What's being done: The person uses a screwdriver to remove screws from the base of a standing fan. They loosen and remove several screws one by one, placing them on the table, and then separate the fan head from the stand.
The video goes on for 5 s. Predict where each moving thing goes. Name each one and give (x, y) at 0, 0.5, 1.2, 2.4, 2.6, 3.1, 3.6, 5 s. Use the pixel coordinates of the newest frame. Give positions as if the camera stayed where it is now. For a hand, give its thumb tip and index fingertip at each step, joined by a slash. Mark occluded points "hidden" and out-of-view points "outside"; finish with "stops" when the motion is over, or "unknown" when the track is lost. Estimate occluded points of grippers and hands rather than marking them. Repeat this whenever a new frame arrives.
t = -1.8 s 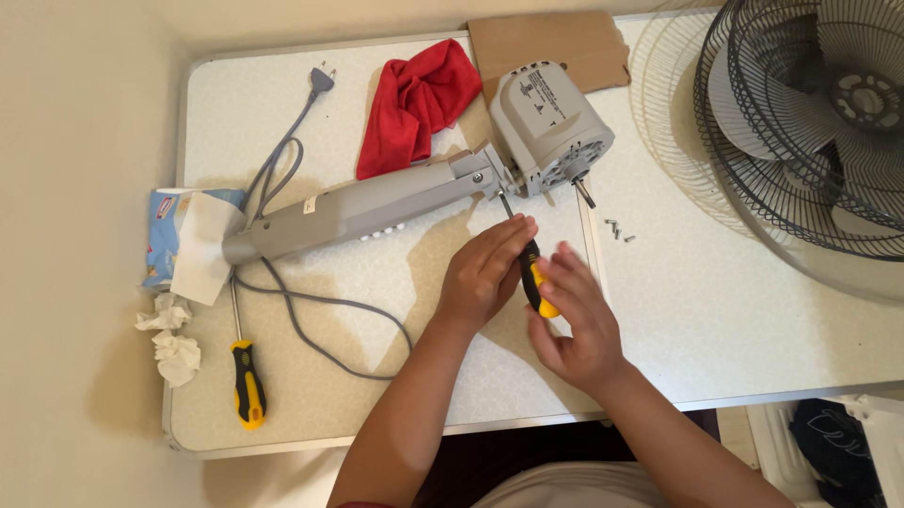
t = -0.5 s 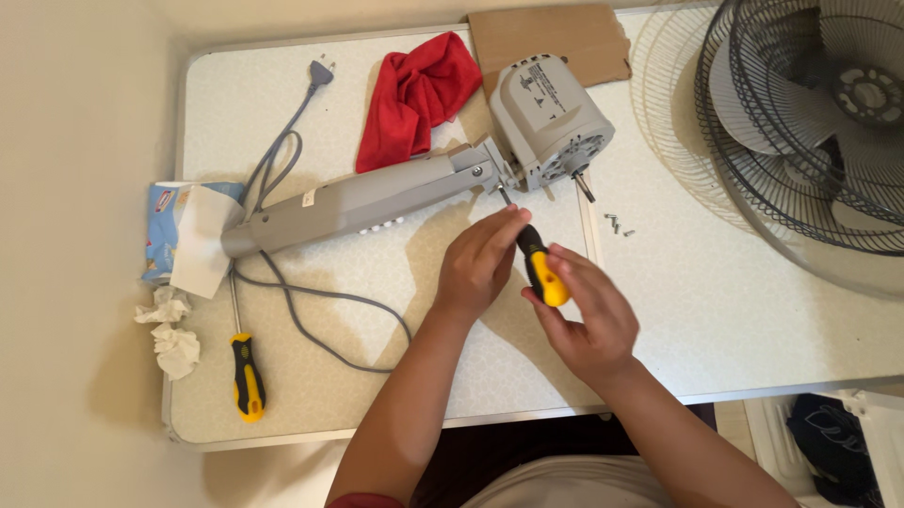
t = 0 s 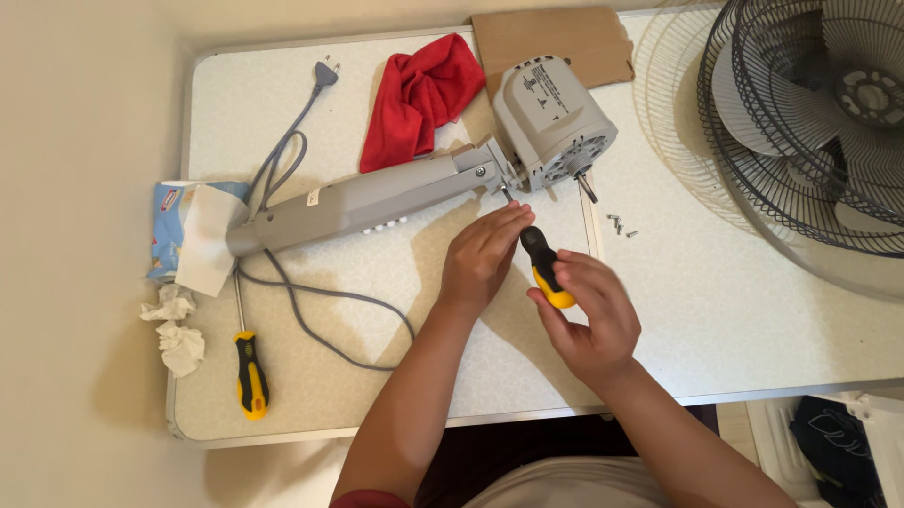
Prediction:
yellow and black screwdriver: (537, 250) (530, 249) (531, 253) (540, 258) (545, 254) (551, 252) (557, 267) (579, 265)
small metal screw: (504, 188) (504, 188) (504, 188) (504, 188) (504, 188) (505, 189) (506, 196) (509, 215)
left hand: (517, 231)/(527, 216) (519, 228)/(520, 211) (514, 228)/(525, 207) (505, 218)/(508, 199) (494, 215)/(496, 193) (506, 215)/(507, 188) (502, 217)/(505, 196) (506, 221)/(506, 210)
right hand: (531, 292)/(558, 268) (534, 302)/(551, 272) (546, 303)/(539, 286) (535, 301)/(573, 281) (554, 297)/(577, 269) (567, 299)/(585, 260) (551, 296)/(600, 276) (589, 290)/(631, 279)

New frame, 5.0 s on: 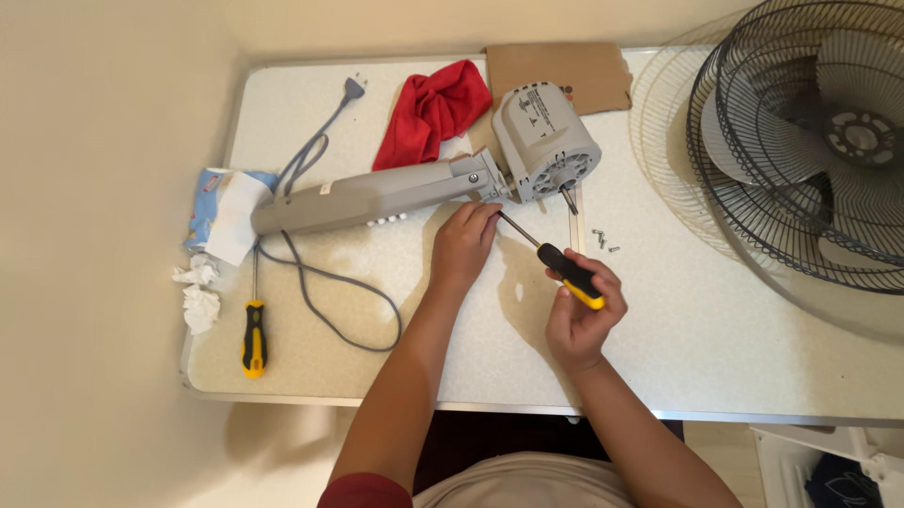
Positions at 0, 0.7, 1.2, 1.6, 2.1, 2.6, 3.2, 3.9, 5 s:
yellow and black screwdriver: (554, 260) (596, 250) (601, 261) (598, 266) (616, 274) (634, 276) (621, 270) (619, 278) (629, 279)
grey fan stand with motor head: (432, 182) (432, 182) (432, 182) (432, 182) (432, 182) (432, 182) (432, 182) (443, 186) (468, 191)
small metal screw: (497, 210) (514, 228) hidden hidden hidden (584, 229) (593, 239) stops
left hand: (497, 217)/(498, 206) (509, 232)/(513, 223) (504, 228)/(511, 209) (504, 229)/(513, 207) (530, 234)/(535, 227) (577, 245)/(586, 201) (547, 259)/(551, 242) (435, 222)/(419, 158) (472, 209)/(467, 169)
right hand: (563, 286)/(597, 275) (630, 263)/(665, 244) (649, 268)/(674, 250) (647, 266)/(671, 246) (664, 261)/(665, 240) (678, 252)/(669, 229) (669, 248)/(667, 228) (652, 237)/(646, 219) (637, 222)/(631, 213)

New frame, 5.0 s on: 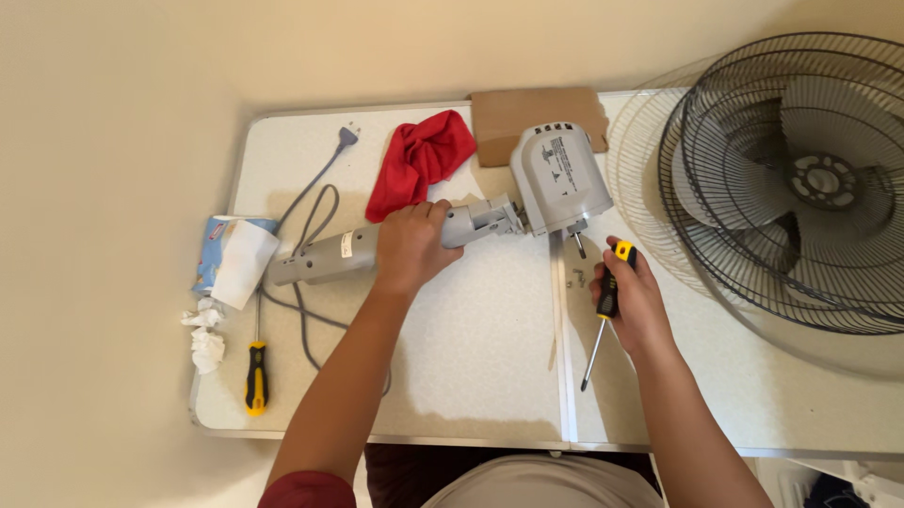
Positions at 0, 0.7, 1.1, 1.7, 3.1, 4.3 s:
yellow and black screwdriver: (606, 306) (607, 272) (605, 272) (613, 266) (549, 293) (542, 268)
grey fan stand with motor head: (451, 227) (474, 239) (473, 242) (479, 253) stops
left hand: (454, 245)/(447, 208) (479, 258)/(464, 218) (479, 262)/(459, 217) (478, 287)/(452, 233) stops
right hand: (609, 253)/(606, 243) (596, 210)/(602, 228) (597, 213)/(603, 226) (603, 212)/(609, 223) (512, 276)/(522, 242) (509, 253)/(522, 214)

